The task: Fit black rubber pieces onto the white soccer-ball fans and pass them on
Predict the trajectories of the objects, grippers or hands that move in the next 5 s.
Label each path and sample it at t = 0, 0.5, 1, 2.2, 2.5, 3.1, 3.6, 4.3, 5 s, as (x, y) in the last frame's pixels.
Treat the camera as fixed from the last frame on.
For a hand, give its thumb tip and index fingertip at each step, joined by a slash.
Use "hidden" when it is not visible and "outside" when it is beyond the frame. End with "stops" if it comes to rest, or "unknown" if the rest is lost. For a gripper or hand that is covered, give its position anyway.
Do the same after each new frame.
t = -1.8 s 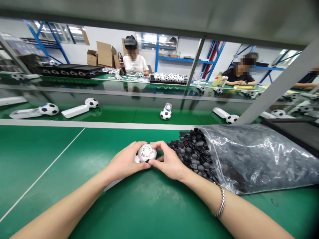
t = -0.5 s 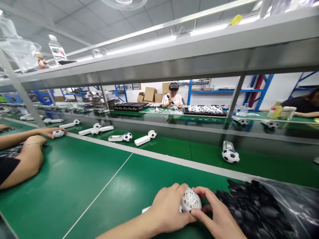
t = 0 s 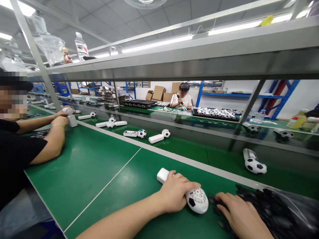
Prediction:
white soccer-ball fan: (188, 194) (194, 189) (194, 188) (195, 186) (195, 190) (199, 189) (199, 187) (199, 185) (202, 188)
black rubber piece: (191, 202) (190, 194) (188, 193) (188, 192) (187, 195) hidden hidden hidden hidden
black rubber piece: hidden (213, 200) (213, 200) (200, 199) hidden hidden hidden hidden hidden
black rubber piece: hidden hidden hidden hidden hidden (212, 196) (200, 203) (198, 199) hidden
left hand: (186, 198)/(200, 185) (183, 188)/(201, 182) (201, 211)/(201, 183) (202, 206)/(200, 185) (203, 209)/(201, 188) (199, 211)/(204, 188) (202, 210)/(205, 187) (203, 206)/(198, 183) (195, 200)/(197, 182)
right hand: (221, 204)/(217, 205) (219, 201)/(217, 203) (215, 208)/(213, 203) (206, 196)/(203, 184) (215, 193)/(212, 189) (216, 199)/(209, 192) (206, 206)/(201, 209) (221, 201)/(218, 197) (212, 198)/(206, 194)

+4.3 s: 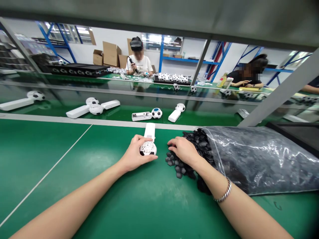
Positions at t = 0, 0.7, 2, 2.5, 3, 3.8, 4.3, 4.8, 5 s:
white soccer-ball fan: (149, 143) (150, 143) (148, 142) (158, 139) (151, 105) (185, 105) stops
white soccer-ball fan: (83, 108) (83, 108) (83, 108) (83, 108) (83, 108) (150, 158) (136, 152) (125, 150) (136, 140)
black rubber piece: hidden (159, 148) (151, 152) (153, 149) hidden hidden hidden hidden hidden
left hand: (155, 157)/(152, 141) (149, 155)/(151, 141) (150, 155)/(152, 142) (152, 150)/(154, 139) (151, 111)/(150, 105) (137, 163)/(152, 152) (144, 159)/(145, 142) (131, 154)/(135, 139) (136, 145)/(140, 134)
right hand: (170, 147)/(169, 145) (162, 148)/(158, 147) (153, 152)/(154, 152) (156, 151)/(159, 151) (167, 161)/(166, 156) (166, 161)/(165, 161) unknown

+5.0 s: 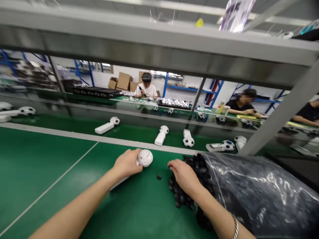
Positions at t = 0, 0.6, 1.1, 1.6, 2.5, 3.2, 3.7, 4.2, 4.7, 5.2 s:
white soccer-ball fan: (141, 161) (148, 172) (148, 171) (150, 172) (149, 168) (148, 168) (148, 167) (149, 166) (154, 166) (155, 167)
black rubber piece: hidden (166, 169) (161, 174) (155, 179) (148, 175) (147, 174) (148, 174) (148, 173) hidden hidden
black rubber piece: hidden hidden hidden hidden hidden (165, 169) (157, 177) (156, 176) (153, 179) (149, 178)
left hand: (138, 167)/(143, 156) (148, 180)/(151, 162) (158, 185)/(156, 164) (159, 183)/(157, 166) (142, 168)/(157, 160) (154, 185)/(159, 161) (158, 184)/(158, 162) (158, 182)/(158, 164) (159, 185)/(163, 166) (154, 185)/(162, 169)
right hand: (173, 167)/(169, 169) (168, 171)/(165, 169) (156, 180)/(152, 181) (156, 178)/(155, 165) (173, 170)/(173, 173) (167, 170)/(163, 169) (160, 177)/(158, 178) (157, 176)/(163, 176) (170, 180)/(170, 181) (165, 176)/(162, 175)

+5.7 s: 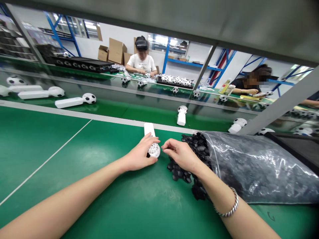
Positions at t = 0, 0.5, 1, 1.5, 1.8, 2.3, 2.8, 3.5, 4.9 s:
white soccer-ball fan: (152, 143) (152, 143) (152, 143) (151, 143) (152, 143) (154, 143) (156, 144) (156, 144) (136, 105)
black rubber piece: (162, 149) (157, 155) (156, 155) (155, 154) (156, 154) hidden hidden hidden hidden
black rubber piece: hidden hidden hidden hidden hidden (171, 150) (163, 148) (155, 151) hidden
left hand: (155, 160)/(161, 143) (153, 159)/(160, 141) (155, 157)/(160, 142) (155, 157)/(161, 143) (154, 157)/(159, 143) (151, 159)/(159, 144) (151, 156)/(156, 141) (153, 156)/(156, 140) (136, 112)/(133, 105)
right hand: (166, 150)/(163, 151) (161, 155)/(158, 154) (159, 155)/(160, 156) (158, 154)/(161, 153) (158, 153)/(162, 152) (174, 152)/(174, 153) (163, 151)/(162, 148) (158, 152)/(154, 152) unknown

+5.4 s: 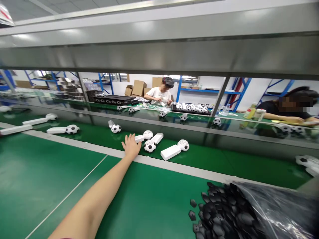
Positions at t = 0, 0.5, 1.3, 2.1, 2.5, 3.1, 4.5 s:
white soccer-ball fan: (142, 137) (140, 136) hidden outside outside outside outside
black rubber piece: hidden hidden (180, 227) (167, 227) (169, 225) (160, 216) (157, 213)
black rubber piece: hidden hidden hidden hidden hidden (183, 223) (170, 223)
left hand: (141, 141)/(136, 134) (139, 142)/(132, 141) (170, 219)/(167, 187) (172, 235)/(172, 194) (171, 232)/(172, 197) (152, 208)/(170, 193) (172, 230)/(170, 196)

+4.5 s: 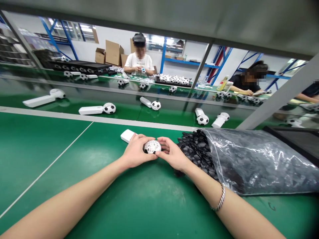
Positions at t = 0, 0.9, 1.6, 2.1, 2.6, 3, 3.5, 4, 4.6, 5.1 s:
white soccer-ball fan: (147, 145) (151, 145) (151, 146) (151, 146) (151, 145) (151, 144) (151, 143) (156, 144) stops
black rubber piece: (155, 153) (149, 156) (146, 157) (146, 157) (146, 156) hidden hidden hidden hidden hidden
black rubber piece: hidden hidden (165, 148) (162, 153) (156, 156) (155, 156) (154, 153) (146, 153) hidden hidden
black rubber piece: hidden hidden hidden hidden hidden hidden hidden (169, 146) (166, 145) (162, 150)
left hand: (157, 156)/(155, 140) (156, 160)/(160, 144) (149, 162)/(160, 147) (149, 163)/(161, 147) (157, 162)/(161, 148) (155, 160)/(160, 150) (158, 159)/(156, 144) (155, 155)/(156, 142) (153, 157)/(156, 143) (152, 156)/(156, 142)
right hand: (156, 154)/(156, 142) (172, 145)/(171, 146) (170, 148)/(164, 148) (165, 152)/(161, 153) (158, 156)/(157, 156) (156, 156)/(160, 152) (173, 146)/(173, 147) (171, 149)/(169, 149) (167, 145)/(166, 146) (164, 151)/(162, 150)

